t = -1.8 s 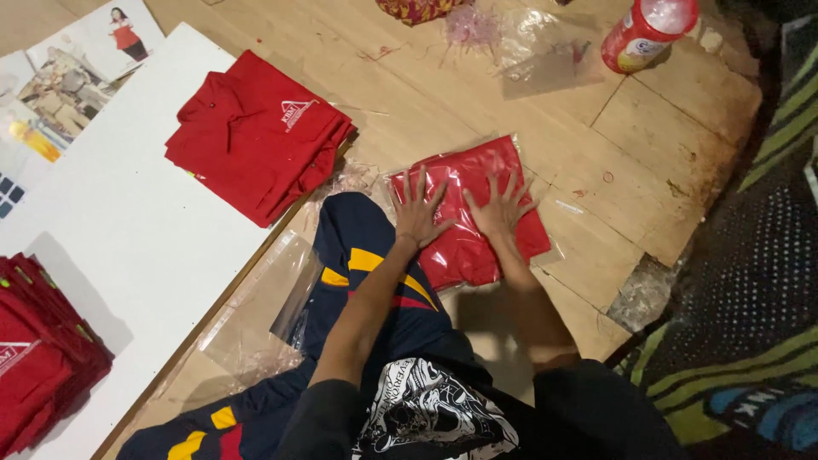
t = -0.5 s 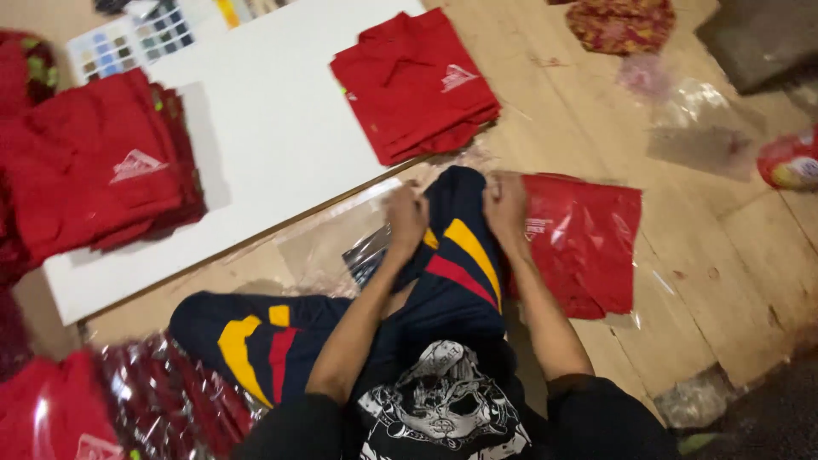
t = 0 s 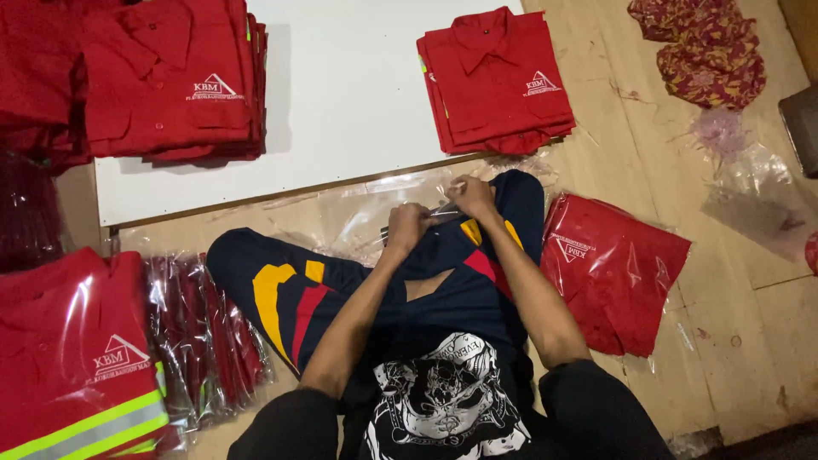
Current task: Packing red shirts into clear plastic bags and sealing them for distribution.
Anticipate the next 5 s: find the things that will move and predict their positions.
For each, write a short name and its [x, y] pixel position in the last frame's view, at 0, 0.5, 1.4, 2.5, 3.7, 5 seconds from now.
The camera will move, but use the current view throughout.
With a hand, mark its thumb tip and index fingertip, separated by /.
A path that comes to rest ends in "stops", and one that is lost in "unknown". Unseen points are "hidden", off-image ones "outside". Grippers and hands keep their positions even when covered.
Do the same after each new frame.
clear plastic bag: [390, 215] [403, 195] [387, 183] [367, 105] [357, 110] [370, 120]
left hand: [433, 223]/[432, 217] [429, 200]/[417, 187] [384, 167]/[387, 160] [388, 151]/[390, 153] [389, 186]/[393, 179] [391, 181]/[401, 168]
right hand: [446, 191]/[452, 185] [452, 163]/[449, 157] [438, 159]/[438, 149] [429, 176]/[436, 162] [393, 196]/[394, 170] [381, 184]/[387, 151]

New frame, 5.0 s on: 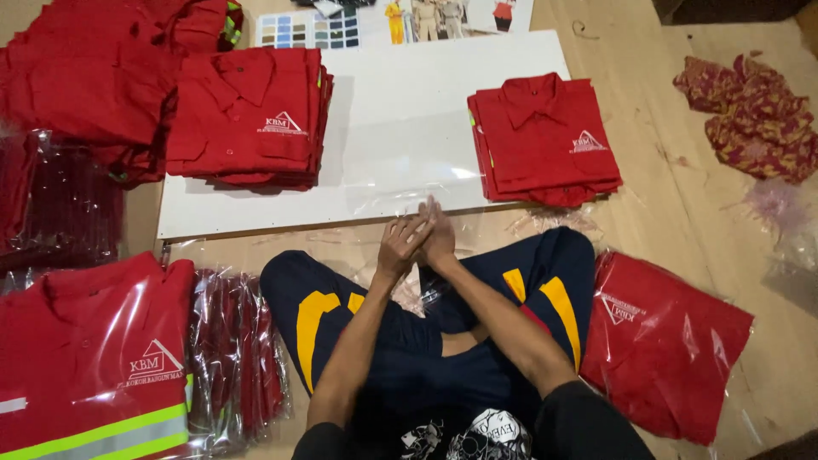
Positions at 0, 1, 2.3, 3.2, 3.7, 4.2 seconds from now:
clear plastic bag: [412, 172] [406, 200] [422, 222] [434, 231] [439, 228] [433, 222]
left hand: [426, 232]/[437, 220] [470, 231]/[478, 222] [371, 211]/[348, 207] [350, 219]/[346, 216] [362, 220]/[356, 213] [361, 215]/[358, 209]
right hand: [413, 232]/[422, 200] [421, 190]/[420, 155] [402, 175]/[421, 136] [408, 225]/[397, 199] [403, 218]/[396, 204] [393, 218]/[388, 190]

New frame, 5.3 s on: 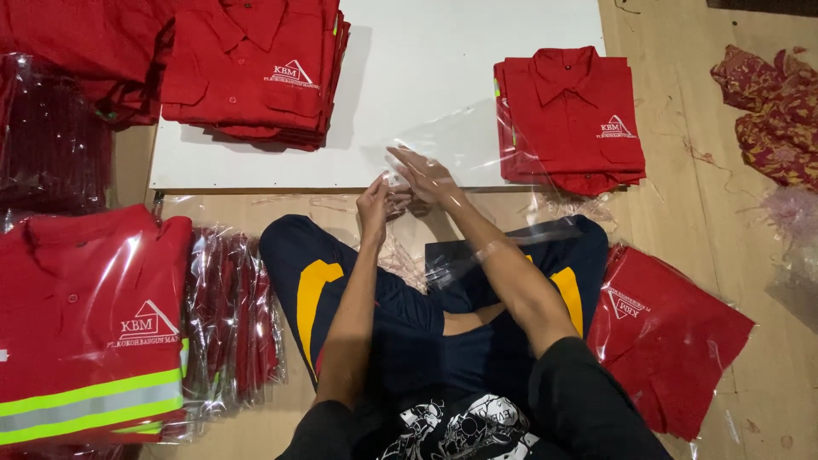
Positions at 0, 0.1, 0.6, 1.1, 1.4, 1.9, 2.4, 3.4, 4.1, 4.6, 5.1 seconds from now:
clear plastic bag: [470, 189] [469, 192] [462, 193] [456, 191] [458, 182] [456, 168] [453, 141] [429, 127] [428, 132] [420, 132] [414, 140]
left hand: [383, 182]/[384, 174] [384, 182]/[386, 177] [379, 181]/[382, 177] [383, 173]/[379, 168] [391, 180]/[376, 167] [389, 163]/[363, 149] [434, 219]/[438, 181] [405, 186]/[412, 168] [403, 187]/[411, 169] [395, 168]/[399, 148] [388, 152]/[389, 128]
right hand: [398, 172]/[392, 150] [399, 175]/[388, 148] [401, 172]/[393, 153] [400, 201]/[406, 171] [408, 189]/[404, 166] [415, 223]/[418, 188] [414, 188]/[416, 156] [419, 208]/[423, 191] [438, 170]/[437, 173] [421, 237]/[421, 238] [432, 177]/[437, 169]

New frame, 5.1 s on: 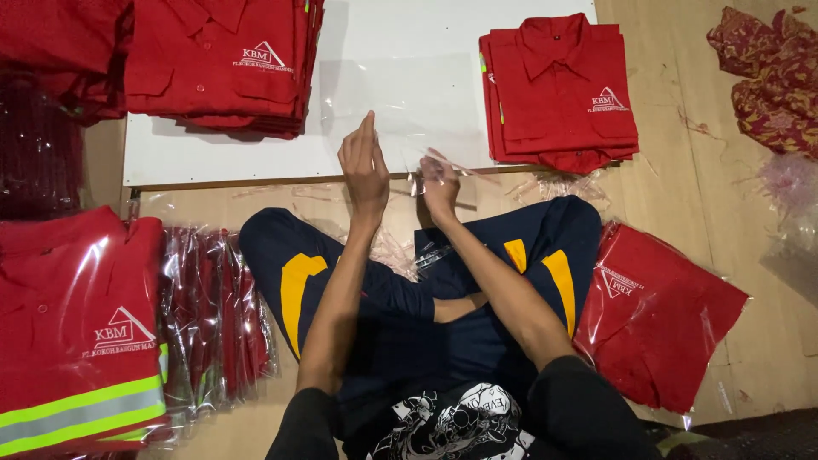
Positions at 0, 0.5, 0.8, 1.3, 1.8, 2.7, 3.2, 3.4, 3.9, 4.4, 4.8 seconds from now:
clear plastic bag: [403, 121] [409, 119] [414, 117] [412, 123] [414, 113] [416, 103] [415, 102] stops
folded red collared shirt: [560, 88] [560, 88] [560, 88] [560, 88] [560, 88] [605, 86] [565, 110] [544, 125] [546, 136] [551, 131] [535, 135]
left hand: [373, 137]/[373, 111] [379, 145]/[379, 121] [395, 169]/[399, 149] [383, 179]/[389, 164] [379, 187]/[385, 170] [393, 194]/[395, 174] [409, 178]/[408, 164] [430, 131]/[428, 130] [452, 146]/[440, 140] [446, 126]/[443, 112] [433, 125]/[430, 110]
right hand: [423, 160]/[429, 150] [403, 196]/[402, 194] [423, 221]/[414, 221] [431, 214]/[435, 200] [467, 195]/[471, 202] [588, 113]/[592, 131] [524, 141]/[525, 140] [484, 156]/[493, 160] [557, 143]/[567, 144] [550, 137]/[569, 133] [539, 136]/[554, 126]

